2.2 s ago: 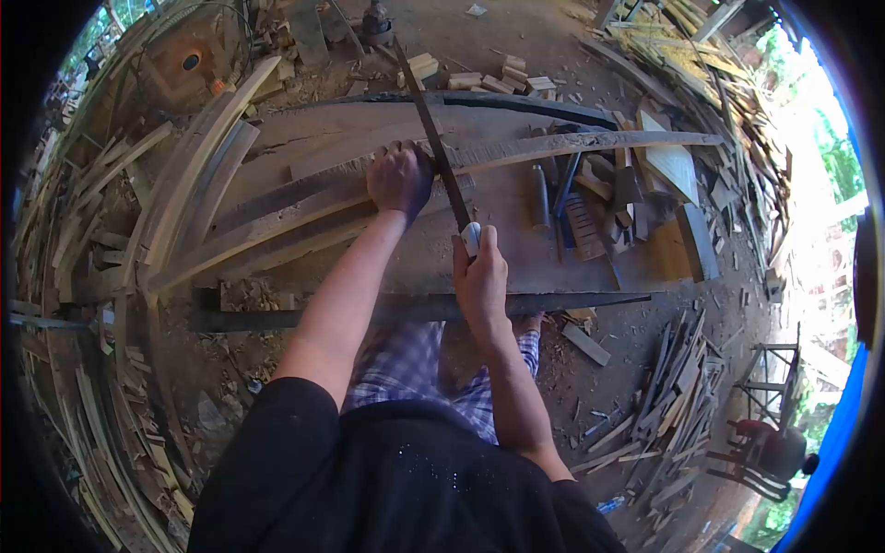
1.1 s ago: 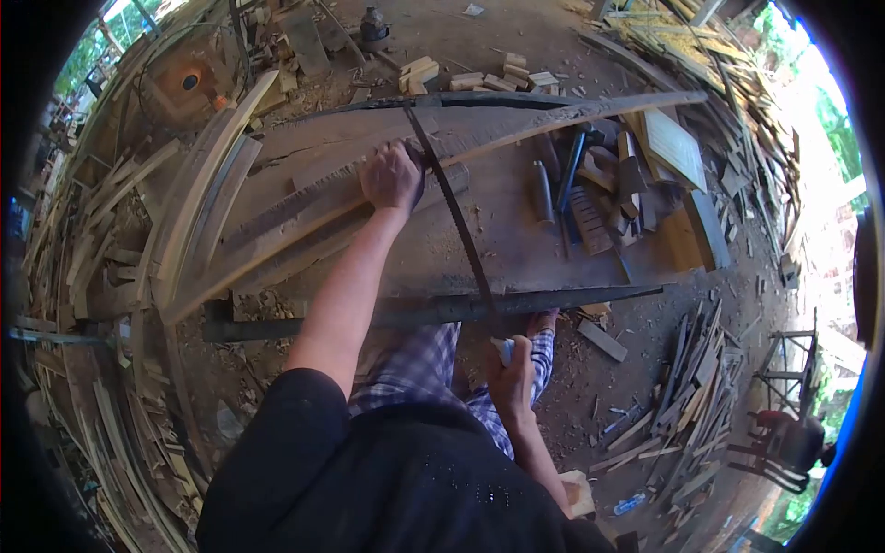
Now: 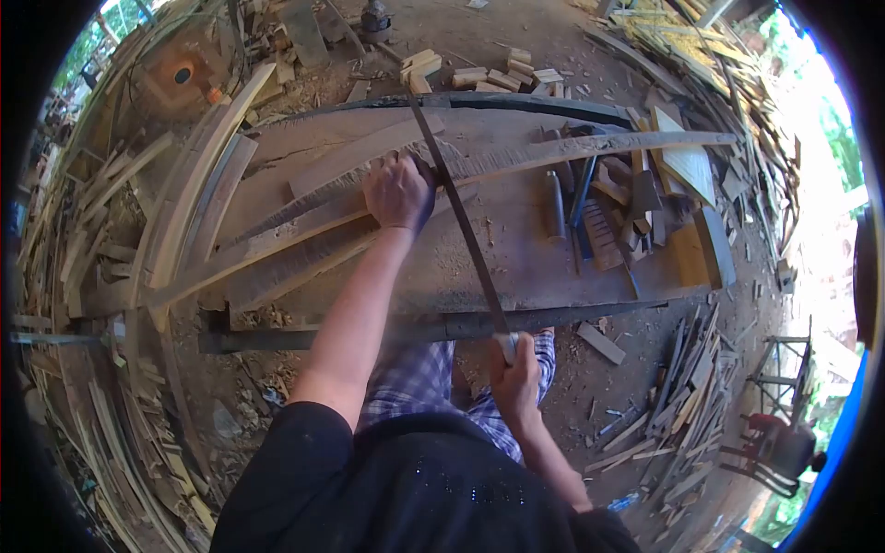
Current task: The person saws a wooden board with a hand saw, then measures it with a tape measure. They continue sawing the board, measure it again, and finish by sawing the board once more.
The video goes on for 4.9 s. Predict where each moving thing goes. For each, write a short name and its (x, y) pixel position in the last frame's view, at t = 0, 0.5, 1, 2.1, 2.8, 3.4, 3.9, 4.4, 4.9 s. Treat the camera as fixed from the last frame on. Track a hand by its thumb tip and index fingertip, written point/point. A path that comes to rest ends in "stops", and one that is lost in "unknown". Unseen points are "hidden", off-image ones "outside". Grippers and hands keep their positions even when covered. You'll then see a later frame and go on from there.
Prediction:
hand saw with white handle: (463, 224) (443, 173) (456, 206) (431, 220) (425, 210) (441, 247) (443, 246) (449, 251) (448, 251)
long narrow wooden board: (445, 174) (439, 170) (457, 203) (435, 196) (424, 195) stops
left hand: (415, 156)/(407, 163) (403, 150)/(391, 142) (425, 173)/(416, 172) (395, 182)/(387, 190) (398, 186)/(394, 192) (394, 177)/(390, 187) stops
right hand: (491, 334)/(505, 331) (472, 279)/(491, 278) (477, 327)/(495, 330) (457, 315)/(474, 311) (455, 314)/(471, 303) (474, 360)/(489, 355) (474, 364)/(489, 359) (479, 371)/(492, 361) (481, 374)/(497, 369)

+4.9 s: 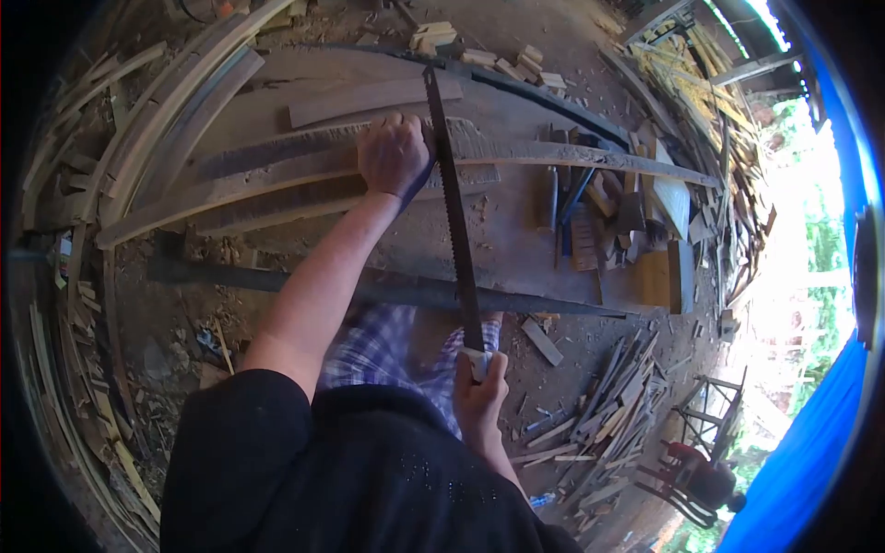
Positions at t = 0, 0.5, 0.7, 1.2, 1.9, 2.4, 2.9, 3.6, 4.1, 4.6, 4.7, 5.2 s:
hand saw with white handle: (454, 214) (454, 214) (441, 135) (440, 127) (455, 211) (454, 217) (454, 212) (447, 139) (453, 152) (449, 153) (449, 175) (483, 237)
long narrow wooden board: (438, 148) (438, 152) (441, 149) (440, 150) (441, 153) (441, 153) (440, 152) (443, 148) (444, 152) (445, 151) (443, 152) (454, 164)
left hand: (416, 127)/(409, 135) (418, 123)/(410, 132) (422, 124)/(412, 133) (420, 125)/(411, 137) (417, 127)/(412, 134) (423, 125)/(414, 135) (422, 124)/(412, 135) (419, 124)/(406, 133) (425, 119)/(409, 127) (426, 120)/(408, 124) (426, 120)/(409, 126) (431, 137)/(416, 139)
right hand: (463, 346)/(479, 343) (455, 351)/(475, 349) (448, 255)/(463, 255) (448, 250)/(467, 247) (454, 345)/(471, 348) (454, 349)/(470, 347) (457, 352)/(473, 353) (448, 252)/(465, 249) (447, 248)/(465, 249) (444, 246)/(463, 247) (447, 282)/(464, 286) (480, 382)/(493, 378)

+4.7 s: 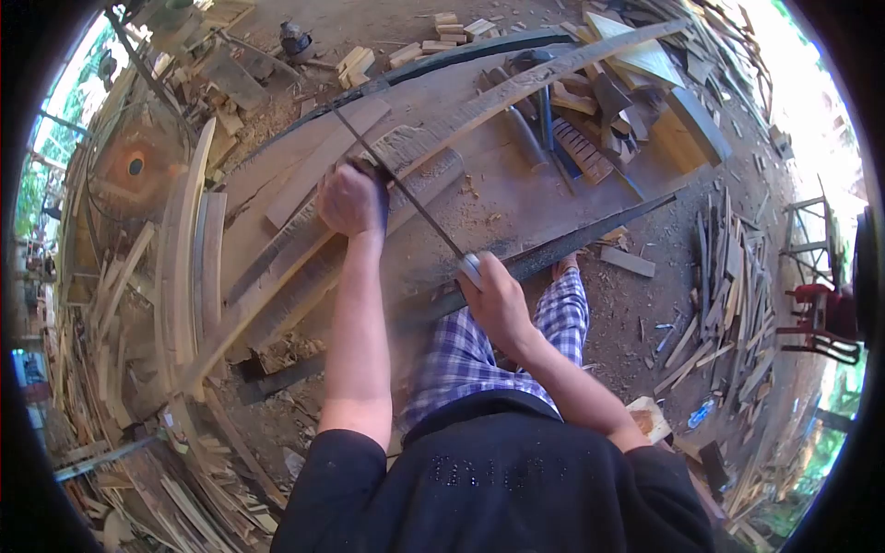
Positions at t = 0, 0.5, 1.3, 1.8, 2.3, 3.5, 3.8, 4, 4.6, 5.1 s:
hand saw with white handle: (401, 188) (462, 220) (393, 185) (396, 194) (391, 187) (428, 220) (383, 174) (439, 223) (384, 178) (371, 169)
left hand: (356, 157)/(352, 170) (364, 170)/(357, 179) (375, 182)/(367, 188) (365, 170)/(366, 178) stops
right hand: (461, 277)/(477, 272) (541, 350)/(551, 341) (476, 295)/(494, 293) (472, 308)/(489, 303) (464, 289)/(479, 278) (492, 325)/(509, 314) (454, 269)/(471, 258) (504, 338)/(521, 327) (461, 281)/(481, 267) (451, 272)/(471, 258)

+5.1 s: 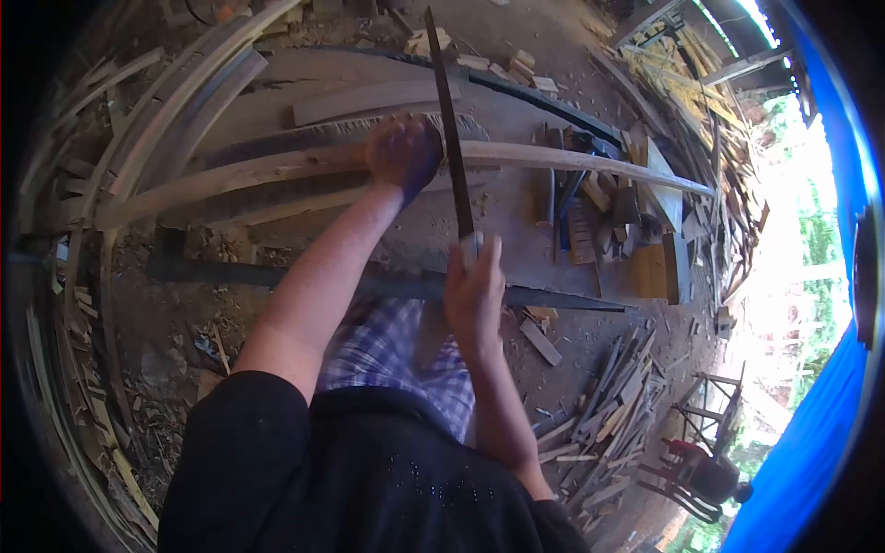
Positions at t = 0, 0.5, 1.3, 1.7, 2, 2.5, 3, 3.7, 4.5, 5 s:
hand saw with white handle: (451, 135) (451, 136) (461, 224) (460, 197) (453, 128) (455, 134) (458, 134) (465, 207) (469, 159) (464, 163)
right hand: (458, 263)/(480, 261) (458, 265)/(481, 258) (460, 356)/(481, 350) (461, 329)/(478, 327) (455, 265)/(475, 261) (456, 250)/(477, 247) (458, 258)/(477, 252) (463, 339)/(480, 341) (457, 262)/(478, 259) (457, 258)/(475, 255)

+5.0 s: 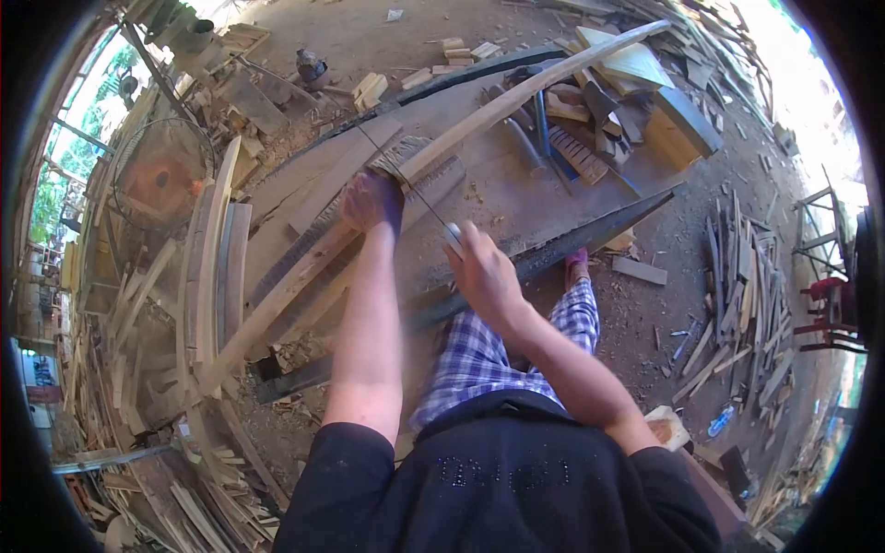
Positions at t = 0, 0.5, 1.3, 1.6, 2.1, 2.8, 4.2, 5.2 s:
hand saw with white handle: (407, 182) (573, 245) (413, 181) (401, 178) (412, 189) (402, 181) (437, 208) (444, 211)
right hand: (456, 256)/(469, 243) (604, 392)/(615, 389) (497, 284)/(513, 281) (485, 267)/(501, 264) (493, 276)/(509, 271) (472, 257)/(489, 249) (506, 304)/(516, 295) (514, 307)/(523, 299)

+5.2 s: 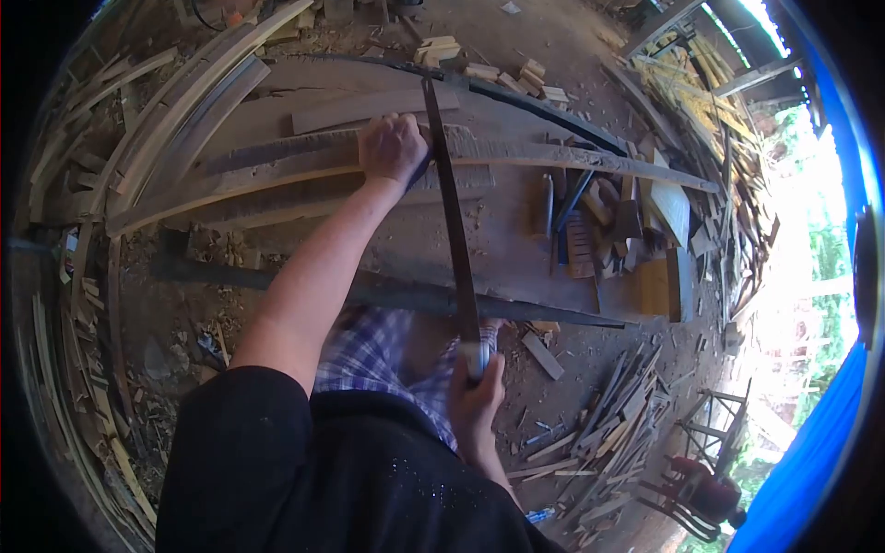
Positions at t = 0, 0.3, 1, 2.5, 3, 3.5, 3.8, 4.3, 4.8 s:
hand saw with white handle: (454, 221) (445, 173) (451, 210) (505, 322) (494, 299) (473, 264) (442, 154) (444, 174) (440, 191)
left hand: (415, 128)/(406, 133) (408, 128)/(403, 133) (419, 131)/(408, 134) (399, 135)/(381, 145) (402, 136)/(386, 135) (399, 135)/(390, 133) (408, 131)/(396, 127) stops
right hand: (458, 348)/(470, 346) (448, 287)/(465, 289) (455, 330)/(469, 325) (489, 340)/(508, 328) (508, 346)/(522, 334) (498, 328)/(510, 324) (477, 258)/(488, 251) (486, 287)/(497, 280) (489, 320)/(502, 307)

